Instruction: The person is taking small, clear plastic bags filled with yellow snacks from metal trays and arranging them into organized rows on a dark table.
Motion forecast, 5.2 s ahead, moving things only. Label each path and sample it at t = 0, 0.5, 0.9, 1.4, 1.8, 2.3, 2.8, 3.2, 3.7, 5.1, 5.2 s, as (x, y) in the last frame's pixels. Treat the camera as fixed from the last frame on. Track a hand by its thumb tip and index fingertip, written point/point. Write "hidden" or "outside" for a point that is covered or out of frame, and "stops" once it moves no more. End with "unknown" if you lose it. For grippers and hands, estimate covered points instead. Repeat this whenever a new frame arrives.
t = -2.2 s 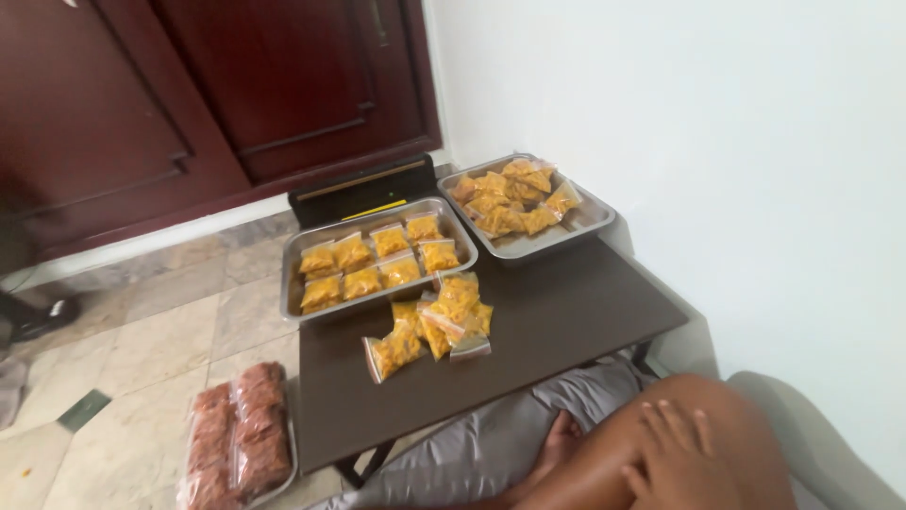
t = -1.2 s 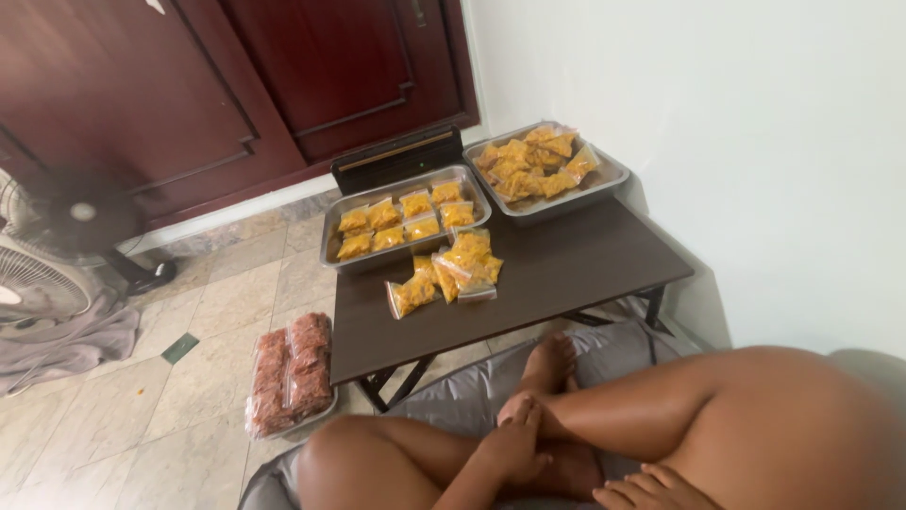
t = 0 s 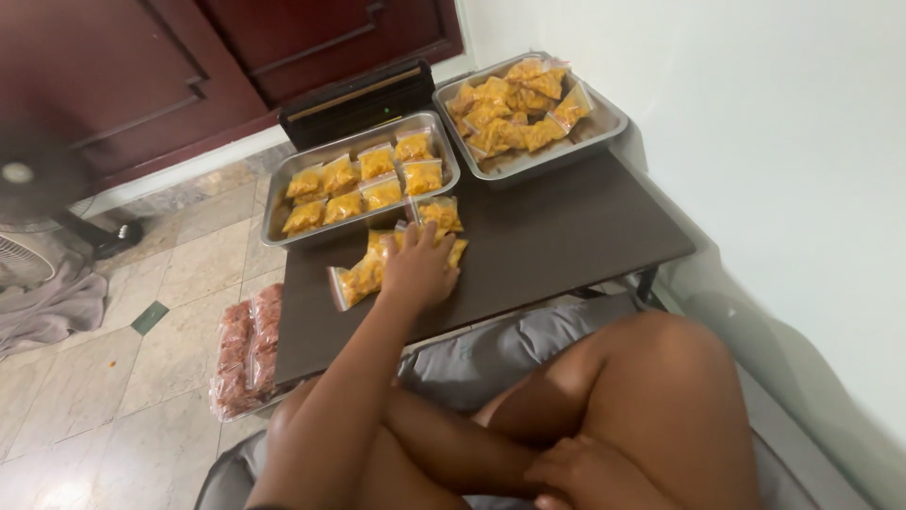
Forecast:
zip bag of yellow snacks: (437, 214) (437, 214) (434, 219) (458, 241) (458, 232) (471, 224) (442, 225) (436, 218) (442, 219) (531, 183) (525, 179)
zip bag of yellow snacks: (378, 258) (378, 258) (378, 258) (378, 258) (378, 258) (378, 258) (378, 258) (378, 258) (378, 258) (378, 258) (396, 247)
left hand: (457, 269)/(453, 235) (411, 290)/(418, 260) (447, 239)/(439, 219) (458, 266)/(464, 256) (463, 265)/(445, 260) (467, 261)/(459, 262) (473, 276)/(467, 250) (459, 253)/(468, 249) (464, 251)/(426, 229) (407, 255)/(393, 235) (394, 248)/(389, 235)
right hand: (531, 501)/(524, 494) (504, 476)/(501, 465) (482, 465)/(482, 451) (485, 226)/(507, 231) (473, 268)/(488, 253) (476, 267)/(476, 252) (484, 262)/(488, 232) (474, 267)/(479, 218) (485, 261)/(495, 242) (599, 205)/(603, 186) (593, 208)/(602, 186)

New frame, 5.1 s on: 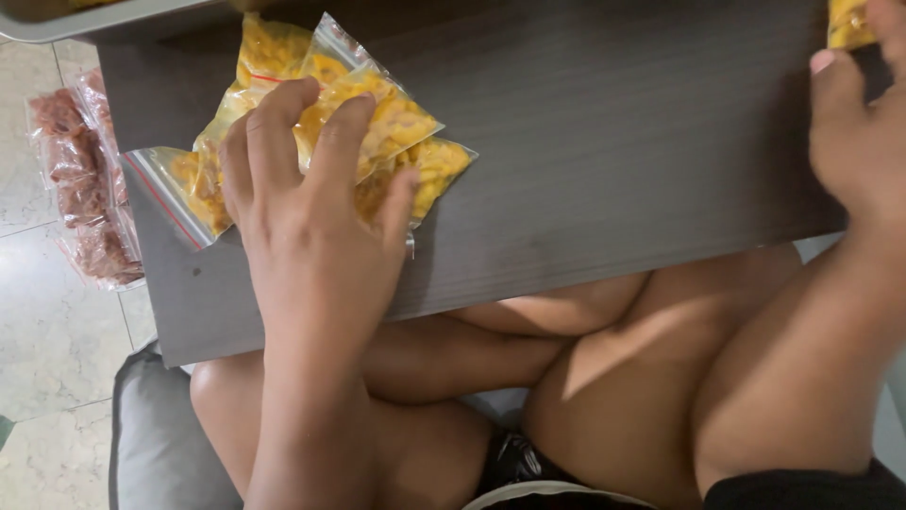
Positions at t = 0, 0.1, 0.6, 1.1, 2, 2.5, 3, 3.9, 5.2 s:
zip bag of yellow snacks: (854, 21) (865, 8) (865, 8) (865, 8) (865, 8) outside outside stops
zip bag of yellow snacks: (371, 125) (371, 127) (488, 168) (591, 117) (609, 91) (616, 96) (673, 52) outside outside
zip bag of yellow snacks: (343, 224) (343, 224) (343, 224) (343, 224) (343, 224) hidden hidden (371, 206) (602, 97)
zip bag of yellow snacks: (432, 170) (432, 170) (432, 170) (432, 170) (432, 170) (432, 170) (432, 170) (432, 170) (509, 155)
left hand: (403, 160)/(368, 107) (373, 148)/(358, 112) (491, 242)/(485, 212) (496, 212)/(483, 165) (485, 227)/(472, 199) (429, 210)/(417, 178) (413, 188)/(352, 127) (372, 225)/(260, 107) (538, 228)/(529, 200)
right hand: (834, 52)/outside (819, 60)/outside (688, 198)/(583, 128) (625, 178)/(617, 191) (597, 158)/(592, 125) (831, 60)/(858, 20) (628, 159)/(631, 112) (642, 147)/(637, 121) (691, 112)/(684, 99)

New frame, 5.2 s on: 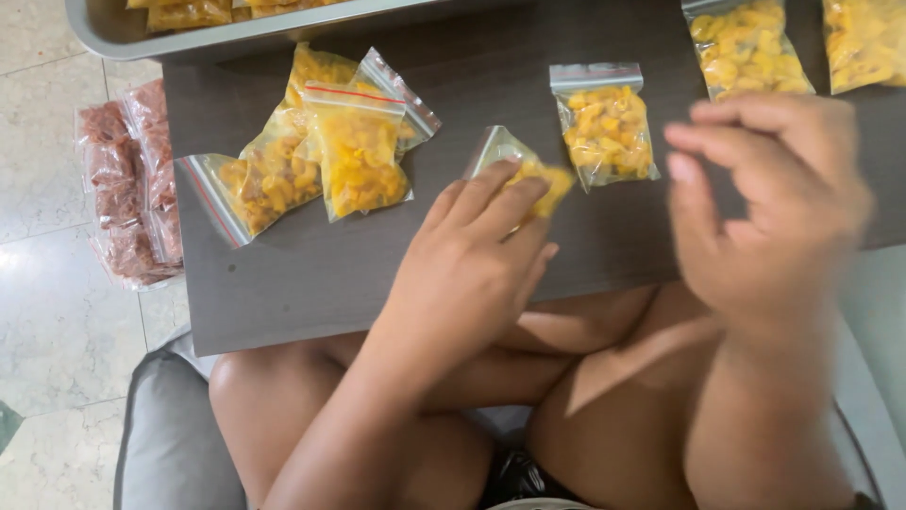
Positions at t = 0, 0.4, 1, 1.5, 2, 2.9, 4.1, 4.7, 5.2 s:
zip bag of yellow snacks: (604, 127) (604, 122) (629, 177) (609, 175) (597, 194) (630, 195) (904, 166) outside outside
zip bag of yellow snacks: (521, 177) (487, 187) (455, 186) (455, 186) (455, 186) (455, 186) (504, 198) (555, 210) (574, 229)
left hand: (546, 242)/(538, 217) (526, 213)/(506, 213) (563, 242)/(574, 198) (571, 203)/(572, 211) (580, 263)/(589, 219) (578, 261)/(610, 215) (521, 226)/(509, 194) (546, 237)/(537, 194) (545, 237)/(540, 181)
right hand: (683, 142)/(676, 131) (611, 145)/(647, 88) (644, 244)/(660, 179) (631, 187)/(619, 188) (608, 214)/(614, 199) (704, 150)/(682, 147) (864, 157)/(852, 152) (593, 198)/(592, 199) (577, 265)/(595, 191)

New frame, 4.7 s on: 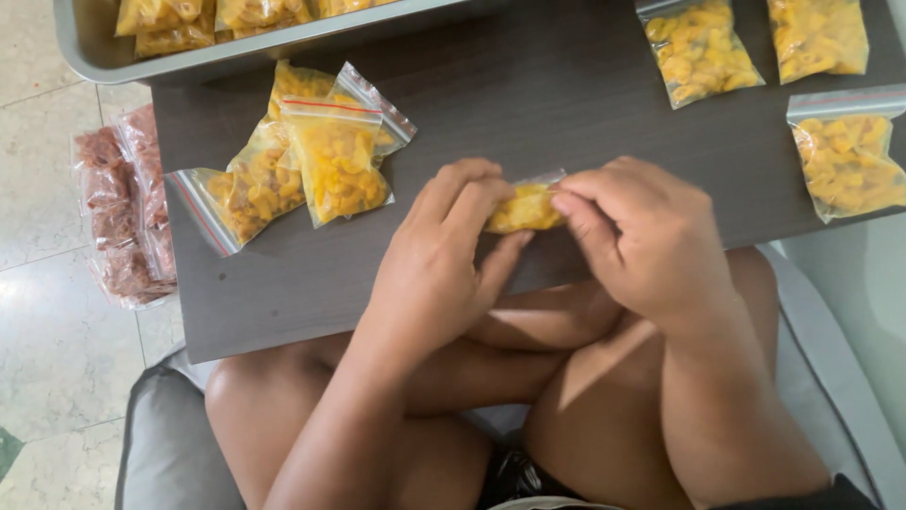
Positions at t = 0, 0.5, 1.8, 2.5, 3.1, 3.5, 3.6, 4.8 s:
zip bag of yellow snacks: (525, 205) (540, 221) (529, 208) (671, 190) (751, 173) stops
zip bag of yellow snacks: (335, 159) (335, 159) (335, 159) (335, 159) (353, 153) (479, 201) (514, 202) (482, 190)
left hand: (520, 233)/(510, 192) (519, 232)/(511, 180) (452, 210)/(482, 218) (411, 192)/(440, 189) (382, 173)/(297, 123) (476, 216)/(420, 182) (512, 230)/(449, 205) (415, 165)/(408, 140)
right hand: (562, 194)/(562, 196) (549, 257)/(563, 187) (543, 202)/(545, 203) (678, 217)/(673, 202) (616, 232)/(614, 191) (517, 268)/(524, 173) (519, 260)/(530, 168) (501, 245)/(486, 191)

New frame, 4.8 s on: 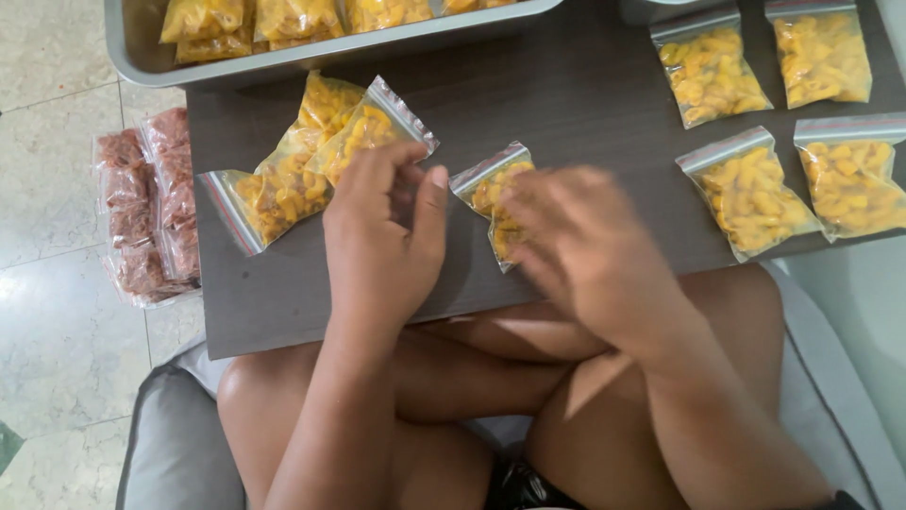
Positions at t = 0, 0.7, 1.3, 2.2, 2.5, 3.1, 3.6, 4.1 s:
zip bag of yellow snacks: (498, 201) (542, 157) (600, 103) stops
zip bag of yellow snacks: (371, 133) (371, 133) (378, 139) (388, 143) (546, 214) (526, 239) (565, 223) (645, 214)
zip bag of yellow snacks: (327, 108) (327, 108) (327, 108) (327, 108) (327, 108) (327, 108) (327, 108) (327, 138)
left hand: (435, 176)/(427, 152) (428, 180)/(425, 162) (382, 181)/(318, 111) (383, 165)/(368, 184) (531, 243)/(489, 196) (518, 240)/(502, 174) (387, 175)/(367, 144) (351, 180)/(301, 136)
right hand: (513, 254)/(501, 203) (524, 255)/(536, 201) (728, 203)/(724, 178) (516, 269)/(519, 222) (542, 243)/(582, 183) (540, 271)/(580, 183) (613, 210)/(617, 195) (630, 251)/(621, 238)

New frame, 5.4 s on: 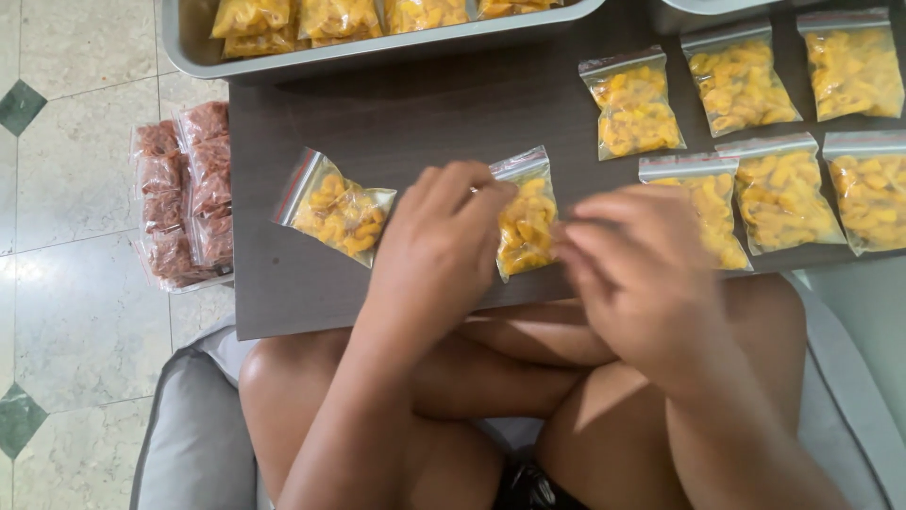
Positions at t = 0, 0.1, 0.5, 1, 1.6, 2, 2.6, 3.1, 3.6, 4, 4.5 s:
zip bag of yellow snacks: (521, 213) (521, 197) (546, 186) (539, 121) stops
zip bag of yellow snacks: (334, 210) (334, 210) (334, 210) (348, 211) (538, 250) (525, 240) (525, 233) (551, 232) (558, 232) (558, 254) (554, 251)
left hand: (481, 208)/(511, 191) (505, 210)/(521, 206) (489, 234)/(511, 192) (340, 205)/(292, 194) (514, 261)/(515, 233) (402, 183)/(421, 174) (431, 195)/(444, 189) (506, 241)/(502, 232) (541, 234)/(482, 144) (529, 240)/(516, 157) (550, 221)/(539, 162)
right hand: (560, 241)/(564, 232) (527, 266)/(523, 233) (528, 266)/(541, 199) (490, 228)/(532, 138) (540, 262)/(562, 214) (497, 310)/(502, 268) (530, 256)/(527, 244) (556, 256)/(557, 247) (566, 265)/(572, 246) (585, 227)/(595, 190) (577, 220)/(569, 196)

